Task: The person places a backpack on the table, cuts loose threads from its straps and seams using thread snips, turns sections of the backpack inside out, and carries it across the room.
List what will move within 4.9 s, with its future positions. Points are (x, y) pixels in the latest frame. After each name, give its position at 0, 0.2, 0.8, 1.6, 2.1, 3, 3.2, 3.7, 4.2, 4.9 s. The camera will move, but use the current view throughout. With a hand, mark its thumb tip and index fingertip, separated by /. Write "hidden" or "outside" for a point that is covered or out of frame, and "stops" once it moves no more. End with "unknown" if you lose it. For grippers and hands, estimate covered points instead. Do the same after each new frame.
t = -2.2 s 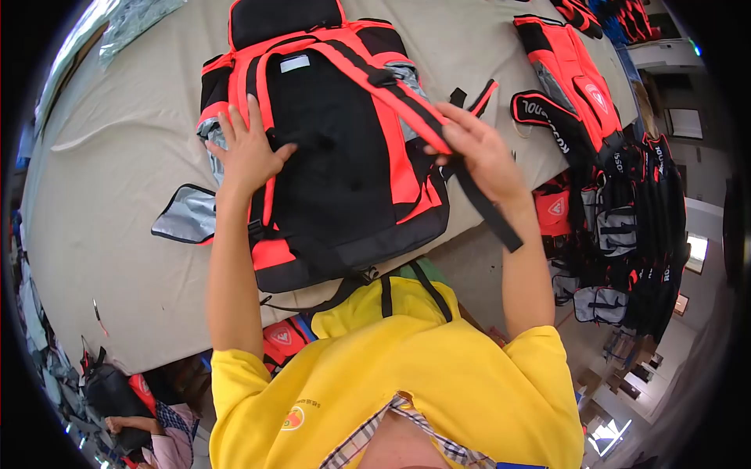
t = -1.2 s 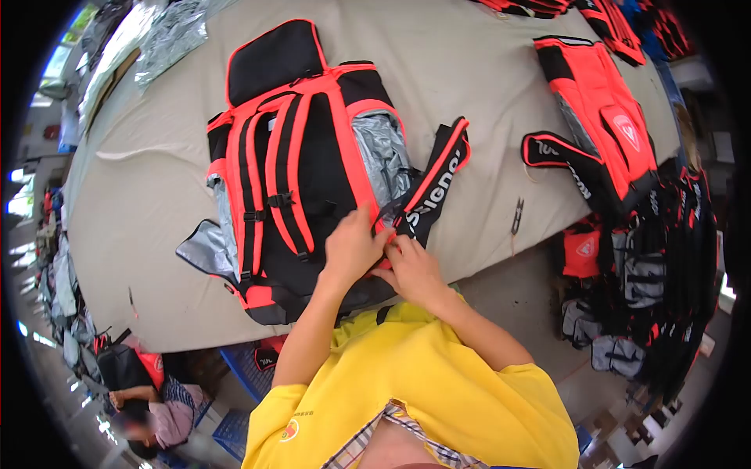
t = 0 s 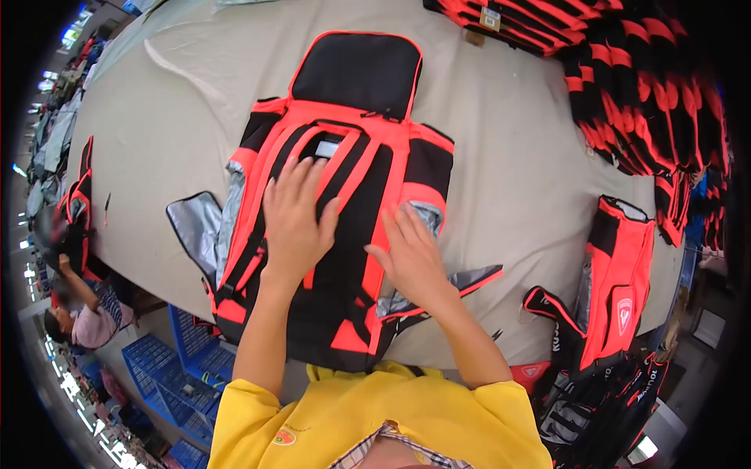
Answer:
black and neon-red backpack: (338, 217) (338, 202) (325, 181) (324, 173) (302, 180) (288, 191) (274, 186) (279, 186) (278, 191) (354, 206)
left hand: (336, 201)/(320, 162) (344, 202)/(338, 172) (343, 205)/(337, 173) (344, 204)/(337, 172) (344, 204)/(336, 172) (261, 130)/(265, 137) (243, 125)/(255, 134) (253, 133)/(255, 141) stops
right hand: (369, 250)/(390, 212) (390, 218)/(411, 188) (371, 120)/(373, 112) (414, 38)/(416, 31) (340, 57)/(348, 41) (277, 129)/(275, 125) (261, 133)/(260, 130) (263, 133)/(264, 128) (259, 131)/(262, 128) (558, 325)/(552, 335)

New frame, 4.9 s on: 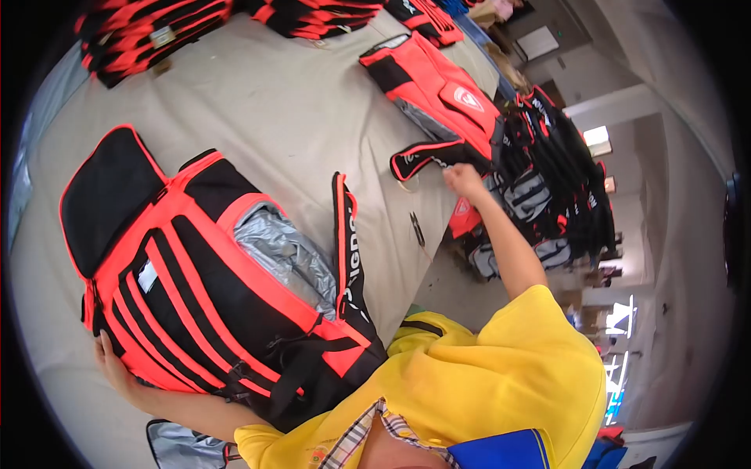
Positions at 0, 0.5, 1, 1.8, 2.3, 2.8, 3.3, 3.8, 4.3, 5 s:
black and neon-red backpack: (217, 287) (197, 309) (155, 359) (146, 368) (150, 369) (149, 366) (149, 364) (147, 371) stops
black thread snips: (417, 229) (396, 179) (86, 365) (88, 373) (88, 365) (88, 355) (89, 345) (89, 361) (89, 379) (83, 377)
left hand: (99, 332)/(107, 333) (106, 326)/(112, 334) (95, 356)/(102, 344) (94, 359)/(99, 344) (107, 360)/(106, 353) unknown
right hand: (438, 167)/(444, 177) (386, 177)/(390, 174) (93, 342)/(88, 329) (92, 347)/(87, 342) (428, 110)/(429, 99) unknown

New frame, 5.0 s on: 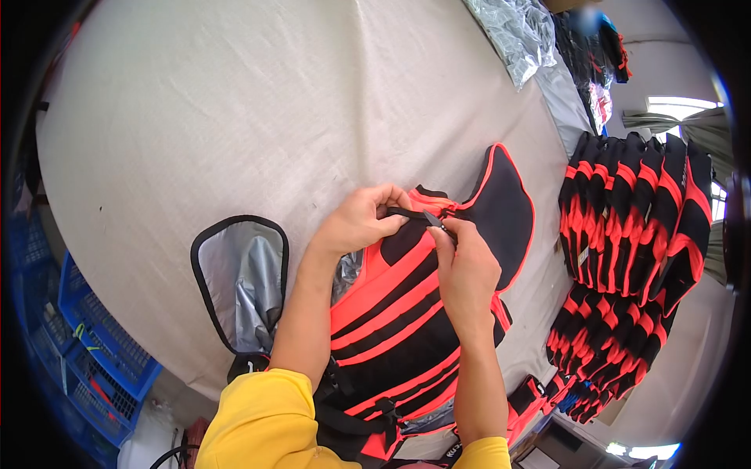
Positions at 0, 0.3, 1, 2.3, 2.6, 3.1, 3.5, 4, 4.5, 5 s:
black and neon-red backpack: (399, 319) (397, 319) (400, 320) (432, 329) (434, 340) (434, 338) (436, 338) (433, 337) (426, 332) (421, 331)
black thread snips: (437, 223) (419, 223) (443, 228) hidden hidden (505, 432) (504, 381) (485, 252) (484, 273) (478, 255)
left hand: (404, 222)/(410, 213) (400, 219)/(407, 196) (407, 222)/(414, 192) (421, 248)/(422, 199) (451, 269)/(471, 250) (451, 282)/(469, 280) (452, 287)/(472, 282) (451, 289)/(470, 280) (452, 242)/(451, 238) (445, 238)/(452, 240)
right hand: (434, 231)/(449, 226) (416, 231)/(433, 225) (425, 227)/(438, 212) (510, 434)/(505, 436) (494, 463)/(487, 463) (508, 428)/(500, 430) (511, 405)/(506, 403) (491, 263)/(501, 255) (482, 278)/(485, 272) (479, 264)/(482, 263)

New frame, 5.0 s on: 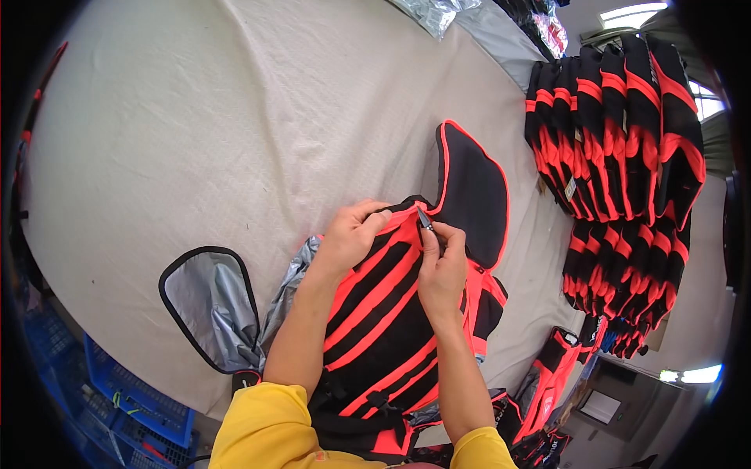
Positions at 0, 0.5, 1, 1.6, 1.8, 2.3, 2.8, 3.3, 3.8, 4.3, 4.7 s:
black and neon-red backpack: (387, 317) (391, 315) (406, 329) (408, 328) (407, 330) (406, 326) (404, 322) (402, 321) (400, 334) (415, 342) (400, 326)
black thread snips: (426, 222) (454, 235) (472, 239) (458, 270) (456, 261) (474, 258) (462, 254) (475, 250) (463, 281) (461, 283) (450, 255)
left hand: (385, 215)/(395, 214) (404, 244)/(420, 225) (433, 291)/(431, 284) (432, 285)/(429, 284) (432, 285)/(428, 283) (422, 282)/(434, 276) (403, 267)/(417, 259) (405, 269)/(418, 261) (427, 287)/(429, 273) (423, 266)/(430, 250) (412, 236)/(411, 235)
right hand: (427, 231)/(434, 229) (439, 227)/(451, 227) (453, 233)/(454, 251) (456, 276)/(469, 264) (453, 269)/(465, 258) (469, 266)/(478, 260) (459, 260)/(463, 255) (458, 245)/(461, 237) (466, 284)/(467, 273) (462, 278)/(473, 246) (437, 246)/(435, 247)

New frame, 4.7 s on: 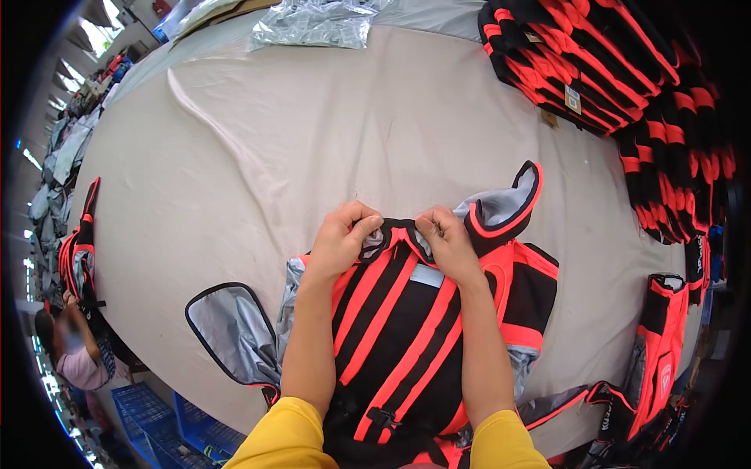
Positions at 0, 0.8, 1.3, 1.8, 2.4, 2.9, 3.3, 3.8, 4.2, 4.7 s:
black thread snips: (438, 229) (441, 222) (445, 221) (426, 221) (428, 215) (435, 224) (438, 225) (406, 288) (389, 299) (387, 299)
left hand: (376, 221)/(378, 222) (370, 219)/(373, 195) (376, 225)/(377, 211) (379, 225)/(380, 219) (371, 220)/(375, 207) (372, 220)/(380, 216) (372, 221)/(379, 216) (372, 262)/(377, 252) (368, 272)/(374, 265) (367, 274)/(373, 268)
right hand: (414, 224)/(418, 227) (417, 216)/(417, 224) (419, 214)/(417, 224) (403, 213)/(408, 226) (410, 207)/(415, 231) (413, 211)/(419, 233) (413, 213)/(412, 228) (402, 276)/(404, 262) (393, 281)/(399, 281) (394, 283)/(397, 281)

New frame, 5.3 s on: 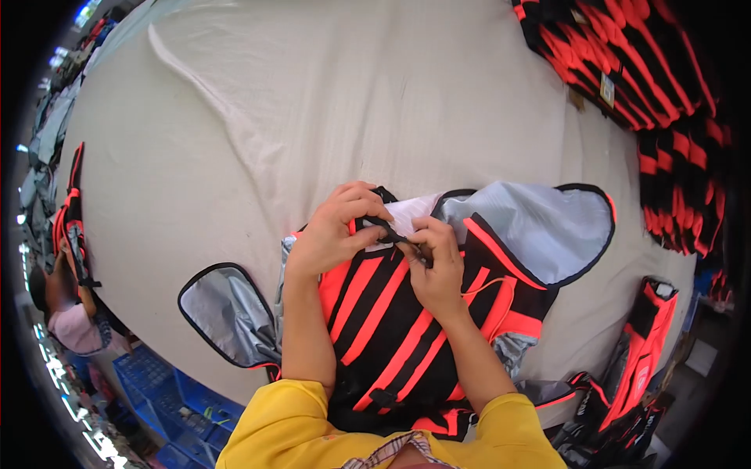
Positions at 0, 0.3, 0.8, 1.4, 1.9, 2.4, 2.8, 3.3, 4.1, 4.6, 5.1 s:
black and neon-red backpack: (401, 314) (397, 303) (399, 297) (391, 296) (386, 299) (385, 303) (384, 304) (384, 302) (379, 301) (373, 298) (400, 287)
black thread snips: (421, 254) (438, 174) (433, 164) (431, 164) (447, 181) (389, 187) (390, 187) (431, 185) (433, 185) (437, 174) (418, 158)
left hand: (380, 237)/(388, 221) (376, 199)/(379, 190) (373, 190)/(376, 183) (370, 192)/(374, 176) (367, 191)/(378, 179) (370, 192)/(375, 181) (369, 193)/(375, 180) (371, 192)/(375, 182) (370, 199)/(375, 185) (378, 193)/(375, 190) (368, 186)/(371, 180)
right hand: (403, 245)/(413, 237) (416, 173)/(411, 181) (410, 161)/(406, 172) (409, 162)/(406, 172) (420, 166)/(436, 147) (401, 196)/(404, 181) (399, 195)/(404, 184) (422, 191)/(439, 183) (423, 186)/(439, 181) (416, 172)/(427, 159) (401, 158)/(412, 181)

